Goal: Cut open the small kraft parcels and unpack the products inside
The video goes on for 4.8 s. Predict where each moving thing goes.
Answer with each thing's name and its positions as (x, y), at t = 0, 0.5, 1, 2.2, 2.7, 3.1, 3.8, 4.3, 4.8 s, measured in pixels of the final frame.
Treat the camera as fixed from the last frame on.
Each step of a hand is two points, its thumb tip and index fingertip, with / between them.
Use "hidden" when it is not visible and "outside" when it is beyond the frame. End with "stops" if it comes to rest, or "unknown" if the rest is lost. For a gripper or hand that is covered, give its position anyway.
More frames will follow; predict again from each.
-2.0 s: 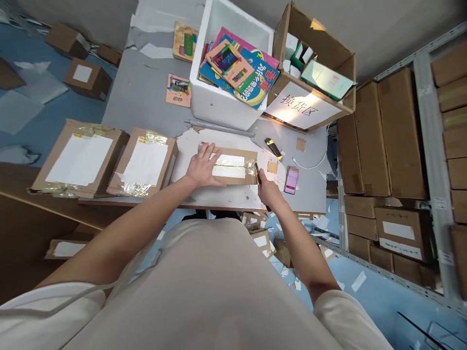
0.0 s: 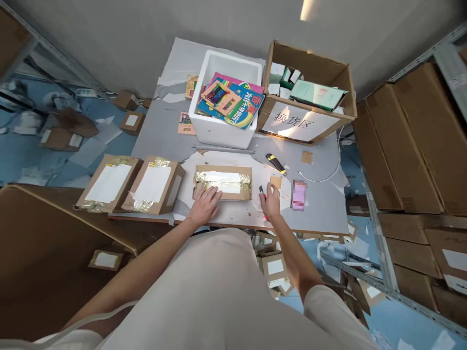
left hand: (219, 206)/(224, 193) (220, 208)/(223, 194) (209, 204)/(209, 174) (218, 191)/(212, 180) (214, 201)/(197, 167) (212, 201)/(194, 166) (200, 197)/(211, 190) (196, 217)/(205, 194) (195, 199)/(199, 198)
right hand: (259, 195)/(265, 183) (240, 159)/(239, 158) (236, 194)/(231, 179) (237, 187)/(239, 177) (247, 190)/(253, 172) (235, 180)/(227, 173) (237, 173)/(234, 168) (227, 174)/(221, 172) (215, 184)/(208, 181)

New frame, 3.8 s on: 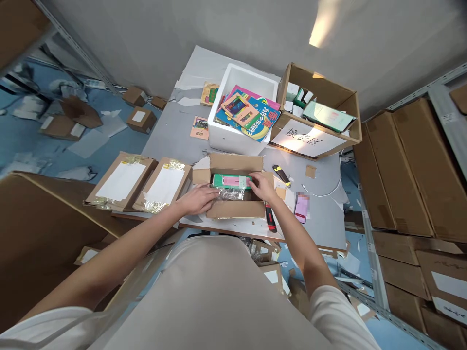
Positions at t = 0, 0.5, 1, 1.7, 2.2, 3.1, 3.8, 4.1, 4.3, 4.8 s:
small kraft parcel: (235, 189) (235, 189) (234, 190) (239, 171) stops
green and white product box: (232, 182) (228, 181) (239, 184) (278, 202) (232, 215) (224, 214) (229, 215) (229, 215) (229, 215) (223, 221)
left hand: (212, 202)/(222, 197) (205, 222)/(215, 199) (205, 204)/(209, 203) (211, 182)/(220, 164) (227, 237)/(224, 203) (226, 227)/(228, 197) (229, 220)/(231, 200) (219, 215)/(229, 202) (216, 216)/(228, 202) (225, 226)/(232, 207)
right hand: (249, 183)/(246, 177) (239, 182)/(232, 179) (224, 190)/(217, 187) (276, 215)/(292, 208) (224, 223)/(232, 216) (228, 222)/(224, 208) (230, 216)/(233, 208) (225, 215)/(231, 207) (237, 220)/(234, 209) (222, 222)/(231, 211)

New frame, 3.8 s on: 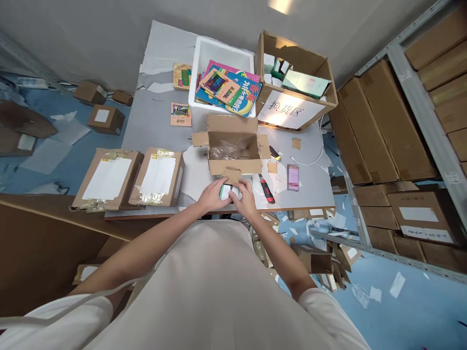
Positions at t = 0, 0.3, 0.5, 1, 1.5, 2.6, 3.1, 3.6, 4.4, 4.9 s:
green and white product box: (229, 192) (229, 192) (229, 191) (225, 200) (227, 194) (240, 190) (240, 190) (240, 190) (240, 190) (224, 190)
pale green bottle: hidden (228, 194) (228, 194) (227, 196) (241, 184) (259, 147) (269, 148) (269, 150) (245, 167) (245, 193)
left hand: (231, 197)/(228, 178) (220, 194)/(227, 180) (217, 195)/(226, 181) (227, 204)/(230, 185) (230, 207)/(228, 182) (239, 175)/(240, 169) (260, 181)/(244, 166) (254, 180)/(247, 169) (207, 179)/(234, 184) (231, 210)/(229, 186)
right hand: (231, 192)/(232, 185) (225, 192)/(230, 184) (238, 195)/(233, 185) (224, 200)/(231, 188) (250, 182)/(254, 170) (298, 118)/(277, 111) (295, 121)/(284, 117) (290, 126)/(280, 117) (271, 162)/(263, 129) (256, 208)/(263, 185)

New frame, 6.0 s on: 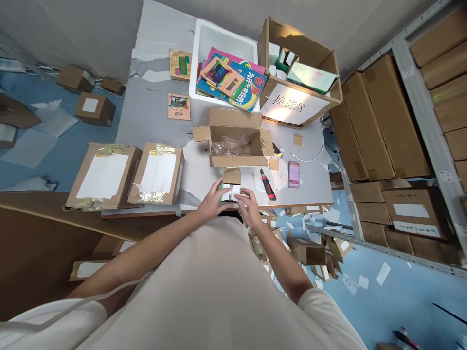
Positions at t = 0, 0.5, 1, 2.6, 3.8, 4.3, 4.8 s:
small kraft parcel: (236, 141) (236, 141) (236, 141) (239, 141) (237, 142) (236, 147) (272, 190)
green and white product box: (231, 192) (231, 194) (229, 191) hidden (277, 58) stops
left hand: (231, 205)/(230, 191) (231, 206)/(226, 181) (231, 204)/(228, 180) (214, 163)/(217, 151) (215, 165)/(207, 154) (223, 169)/(213, 149) (239, 202)/(238, 180)

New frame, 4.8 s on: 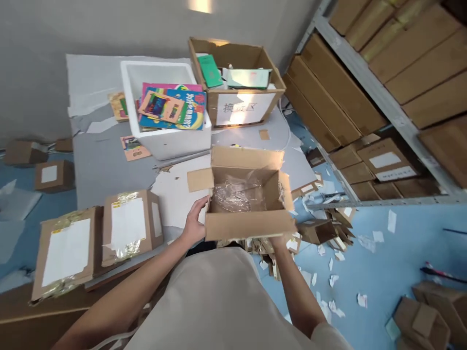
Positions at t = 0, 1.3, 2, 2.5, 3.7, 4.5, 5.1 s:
small kraft parcel: (247, 194) (309, 250) (293, 234) hidden hidden hidden hidden
small kraft parcel: (131, 226) (131, 226) (131, 226) hidden (208, 194) stops
left hand: (218, 220)/(211, 198) (290, 242)/(288, 227) (280, 222)/(273, 212) unknown

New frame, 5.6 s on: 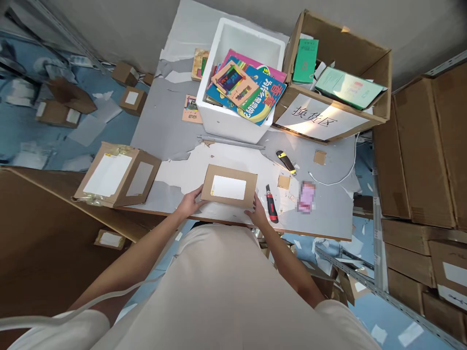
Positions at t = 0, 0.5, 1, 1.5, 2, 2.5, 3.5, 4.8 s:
red and black utility knife: (271, 204) (271, 204) (271, 204) (271, 204) (271, 204) (271, 204) (270, 200) (228, 192)
small kraft parcel: (229, 187) (227, 197) (227, 197) (226, 194) (226, 194) (227, 194) (229, 195) (224, 196)
left hand: (210, 203)/(208, 188) (205, 189)/(203, 196) (198, 189)/(201, 186) (204, 198)/(205, 195) (206, 189)/(204, 197) (206, 210)/(206, 196) (211, 197)/(206, 196) (216, 209)/(223, 202)
right hand: (245, 212)/(250, 193) (251, 199)/(251, 207) (254, 202)/(252, 195) (245, 207)/(245, 201) (248, 194)/(246, 201) (244, 217)/(248, 197) (267, 209)/(273, 200) (237, 200)/(220, 190)

